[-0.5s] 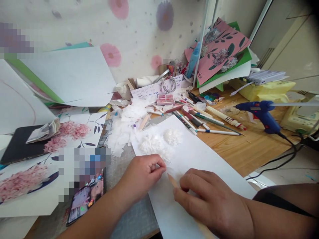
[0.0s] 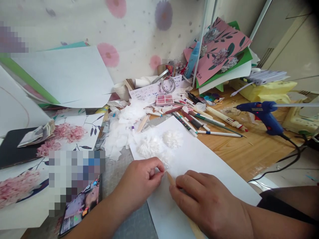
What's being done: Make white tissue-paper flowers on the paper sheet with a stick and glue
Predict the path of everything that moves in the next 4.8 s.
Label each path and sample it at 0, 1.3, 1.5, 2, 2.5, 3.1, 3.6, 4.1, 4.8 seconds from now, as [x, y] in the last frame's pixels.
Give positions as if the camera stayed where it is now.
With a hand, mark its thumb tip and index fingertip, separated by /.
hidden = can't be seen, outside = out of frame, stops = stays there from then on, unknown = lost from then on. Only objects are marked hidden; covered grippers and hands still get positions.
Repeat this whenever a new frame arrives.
flat wooden sculpting tool: [185, 207] [187, 206] [185, 207] [196, 210] [190, 205] hidden hidden hidden hidden
small white tissue-paper piece: [162, 173] [161, 171] [163, 173] [164, 170] [161, 169] [145, 162] [128, 156] [135, 141] [143, 142]
thin wooden stick: hidden hidden hidden hidden hidden [139, 117] [126, 108] [147, 122] [158, 124]
left hand: [162, 174]/[163, 177] [157, 168]/[157, 171] [162, 173]/[168, 169] [157, 171]/[159, 176] [153, 169]/[156, 172] [160, 183]/[162, 184] [130, 153]/[135, 150] [133, 142]/[136, 144] [140, 145]/[139, 151]
right hand: [179, 198]/[171, 192] [184, 198]/[171, 191] [180, 198]/[171, 192] [188, 203]/[175, 195] [186, 200]/[173, 198] [139, 123]/[138, 124] [122, 119]/[129, 121] [139, 140]/[147, 141] [149, 140]/[156, 143]

